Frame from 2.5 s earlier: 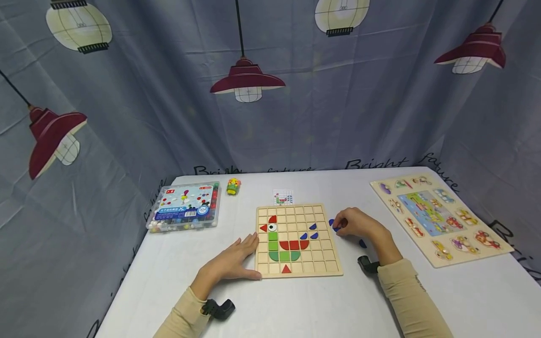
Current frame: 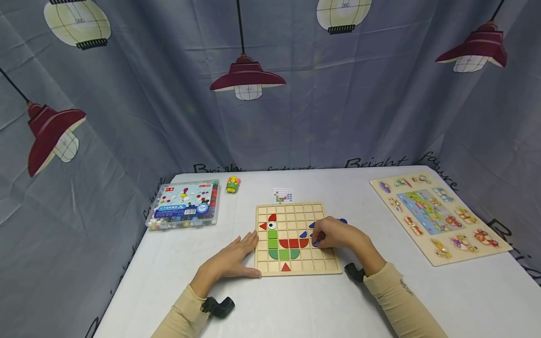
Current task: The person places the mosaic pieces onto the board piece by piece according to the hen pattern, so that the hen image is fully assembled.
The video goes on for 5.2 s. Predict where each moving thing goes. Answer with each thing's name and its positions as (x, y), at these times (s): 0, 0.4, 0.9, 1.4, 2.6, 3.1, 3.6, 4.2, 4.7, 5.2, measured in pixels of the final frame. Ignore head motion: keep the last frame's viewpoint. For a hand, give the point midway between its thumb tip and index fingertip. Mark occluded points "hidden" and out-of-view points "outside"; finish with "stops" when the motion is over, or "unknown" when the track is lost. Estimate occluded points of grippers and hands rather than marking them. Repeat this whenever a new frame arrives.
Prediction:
blue semicircle mosaic piece: (362, 243) (362, 243) (362, 243) (362, 243) (362, 243) (362, 243) (361, 239) (365, 234) (361, 232) (348, 224)
right hand: (321, 247) (322, 247) (322, 248) (323, 247) (351, 228) (366, 240) (367, 244) (370, 239) (368, 237) (354, 229)

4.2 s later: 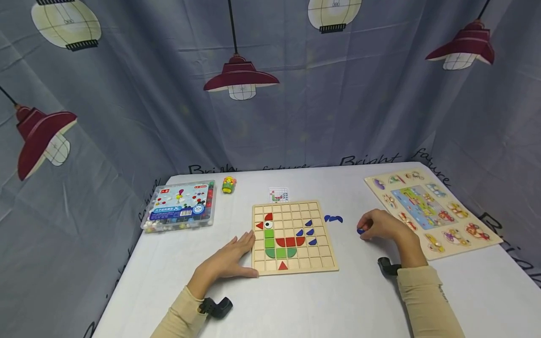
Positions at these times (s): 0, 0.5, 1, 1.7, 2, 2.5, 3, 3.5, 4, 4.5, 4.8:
blue semicircle mosaic piece: (360, 231) (357, 229) (343, 221) (321, 223) stops
right hand: (366, 236) (363, 233) (350, 227) (326, 225) (323, 225) (322, 226) (323, 226) (324, 226) (334, 222) (341, 221) (344, 220)

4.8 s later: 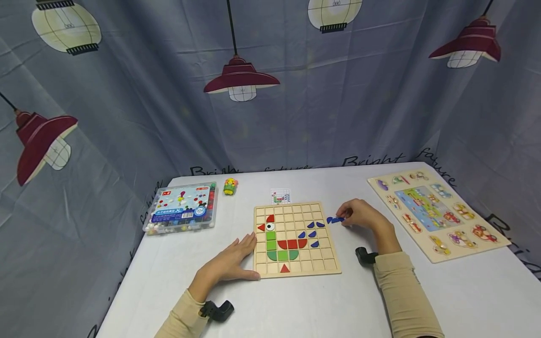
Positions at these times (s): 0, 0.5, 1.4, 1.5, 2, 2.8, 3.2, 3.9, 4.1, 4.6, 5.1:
blue semicircle mosaic piece: (341, 219) (343, 218) (347, 213) (346, 214) (346, 214) (341, 213) (335, 217) (322, 230) stops
right hand: (346, 222) (351, 215) (351, 217) (351, 217) (351, 218) (346, 217) (341, 221) (328, 235) stops

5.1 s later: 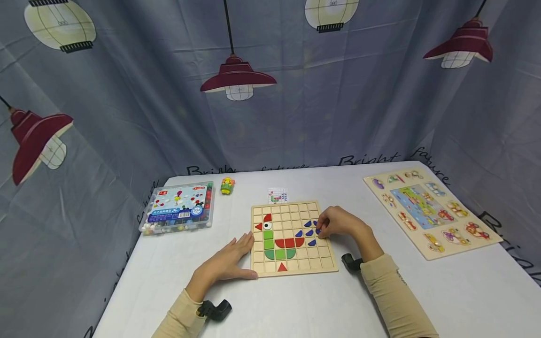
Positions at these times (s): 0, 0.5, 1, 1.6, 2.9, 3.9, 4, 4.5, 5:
right hand: (325, 235) (337, 226) (335, 227) (334, 220) (335, 220) (335, 221) (335, 221) (334, 219) (330, 228)

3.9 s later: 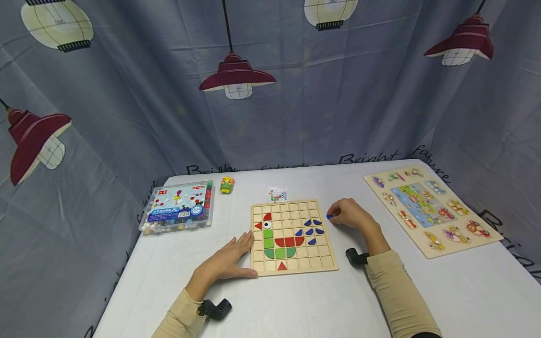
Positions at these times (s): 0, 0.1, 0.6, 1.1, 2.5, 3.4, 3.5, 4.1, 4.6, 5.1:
blue semicircle mosaic piece: (330, 217) (329, 216) (328, 215) (325, 223) (320, 239) stops
right hand: (335, 219) (335, 219) (334, 218) (330, 227) (328, 244) (329, 246) (329, 245) (332, 243) (343, 235) (348, 226)

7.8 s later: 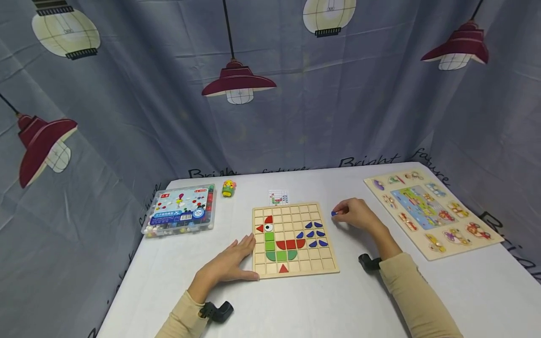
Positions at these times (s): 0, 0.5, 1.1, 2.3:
blue semicircle mosaic piece: (334, 213) (329, 230) (325, 247) (325, 253)
right hand: (340, 217) (336, 234) (333, 251) (332, 258)

